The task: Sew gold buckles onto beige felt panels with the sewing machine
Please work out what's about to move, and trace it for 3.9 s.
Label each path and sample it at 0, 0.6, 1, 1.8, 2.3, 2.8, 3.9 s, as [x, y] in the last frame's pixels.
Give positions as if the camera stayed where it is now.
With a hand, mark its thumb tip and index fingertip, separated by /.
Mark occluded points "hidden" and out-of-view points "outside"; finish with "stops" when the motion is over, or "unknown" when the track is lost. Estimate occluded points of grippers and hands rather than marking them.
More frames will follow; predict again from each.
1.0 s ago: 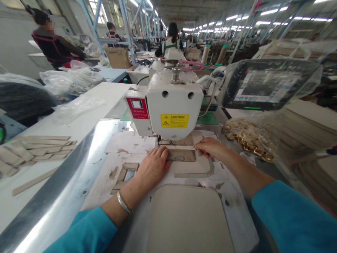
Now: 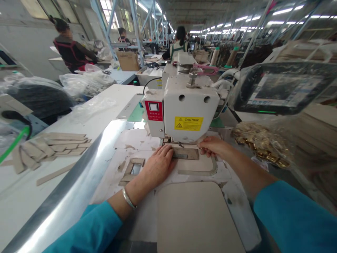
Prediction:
beige felt panel: [189, 155] [209, 154] [207, 152] [237, 167] outside stops
beige felt panel: [196, 219] [196, 219] [196, 219] [241, 245] [246, 251] [250, 180] [208, 159]
beige strap: [183, 146] [199, 147] [199, 147] [232, 161] hidden hidden hidden
gold buckle: [199, 147] [217, 148] [217, 148] hidden hidden hidden hidden
left hand: [174, 162]/[175, 153] [190, 170]/[193, 159] [207, 205]/[203, 192] [211, 203]/[214, 209] [212, 202]/[211, 200] [222, 219]/[221, 213] [207, 204]/[200, 177]
right hand: [199, 147]/[200, 148] [217, 147]/[219, 148] [216, 149]/[219, 149] [261, 164]/[265, 167] [305, 248]/[294, 221] [260, 169]/[258, 166] [232, 194]/[222, 174]

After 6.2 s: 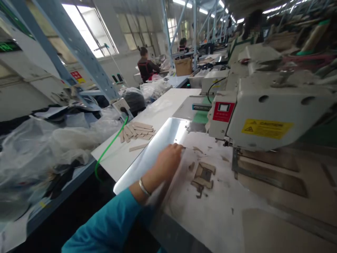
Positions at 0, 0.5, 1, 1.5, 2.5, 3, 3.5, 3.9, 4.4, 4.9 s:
beige felt panel: [284, 179] [284, 179] [284, 179] [284, 179] [290, 179] stops
beige strap: [138, 148] [168, 155] [211, 166] [280, 183] [272, 165] [269, 165] [267, 165] [269, 165] [264, 164] [267, 162]
gold buckle: hidden outside outside [333, 209] [302, 169] [295, 170] [293, 169] [304, 172] [309, 176] [308, 173]

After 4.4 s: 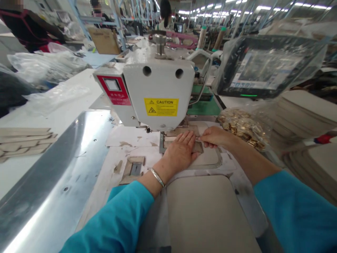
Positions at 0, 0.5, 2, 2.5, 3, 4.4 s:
beige felt panel: [194, 146] [192, 149] [192, 147] [194, 147] [194, 148] [153, 144]
beige strap: [183, 139] [183, 138] [184, 139] [185, 138] [183, 139] [156, 135]
gold buckle: [202, 139] [200, 137] [201, 139] [202, 138] [202, 139] [173, 136]
left hand: [199, 153]/[195, 136] [199, 153]/[193, 134] [192, 153]/[188, 140] [185, 152]/[176, 145] [174, 153]/[175, 146] [148, 150]/[145, 144]
right hand: [195, 140]/[203, 142] [199, 136]/[203, 136] [198, 139]/[203, 138] [201, 139]/[204, 138] [200, 140]/[204, 141] [173, 136]/[175, 139]

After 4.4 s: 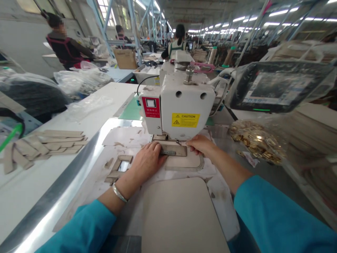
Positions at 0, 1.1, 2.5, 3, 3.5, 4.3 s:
beige felt panel: [176, 150] [205, 151] outside stops
beige felt panel: [182, 216] [182, 216] [242, 243] [232, 173] [206, 154] [205, 154]
beige strap: [171, 143] [196, 145] hidden hidden hidden hidden
gold buckle: [187, 144] [214, 146] hidden hidden hidden hidden
left hand: [165, 156]/[162, 150] [185, 165]/[188, 161] [215, 197]/[213, 195] [213, 207]/[214, 189] [206, 202]/[197, 174] [200, 189]/[200, 175]
right hand: [187, 145]/[189, 147] [213, 145]/[215, 147] unknown

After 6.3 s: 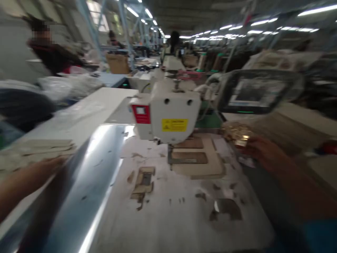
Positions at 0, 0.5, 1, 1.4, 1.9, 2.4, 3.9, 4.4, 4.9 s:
beige strap: hidden hidden [149, 158] [183, 166] [188, 168] [189, 161] [194, 150] stops
gold buckle: [242, 141] [234, 154] [223, 158] [213, 159] [215, 164] hidden [208, 150] stops
right hand: [240, 140]/[233, 141] [233, 145]/[234, 149] [224, 154]/[222, 151] [212, 162]/[207, 156] [213, 166]/[206, 162] [213, 167]/[210, 167] [200, 152]/[211, 152] [204, 148]/[210, 147] [205, 150]/[211, 148]

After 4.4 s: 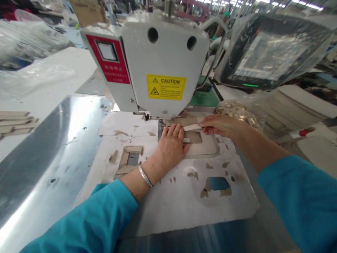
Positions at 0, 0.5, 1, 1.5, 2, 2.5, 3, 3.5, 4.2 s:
beige felt panel: [192, 138] [192, 138] [193, 137] [193, 136] [193, 135] [191, 136] [172, 135] [154, 134] [183, 132]
beige strap: [186, 129] [187, 129] [186, 129] [182, 129] [183, 129] [182, 130] [167, 129] [149, 125] [174, 125]
gold buckle: [202, 126] [202, 128] [201, 129] [200, 129] [201, 129] [200, 130] [183, 129] [168, 126] [191, 126]
left hand: [188, 143]/[183, 128] [188, 144]/[183, 129] [187, 143]/[182, 129] [196, 143]/[193, 130] [176, 144]/[175, 132] [174, 143]/[174, 134] [158, 142]/[155, 137] [146, 140]/[139, 136] [161, 151]/[165, 139]
right hand: [197, 126]/[204, 124] [197, 129]/[204, 126] [196, 131]/[202, 131] [198, 129]/[203, 130] [200, 130]/[202, 131] [199, 130]/[202, 132] [183, 130]/[185, 132] [167, 127]/[168, 129] [191, 126]/[193, 127]

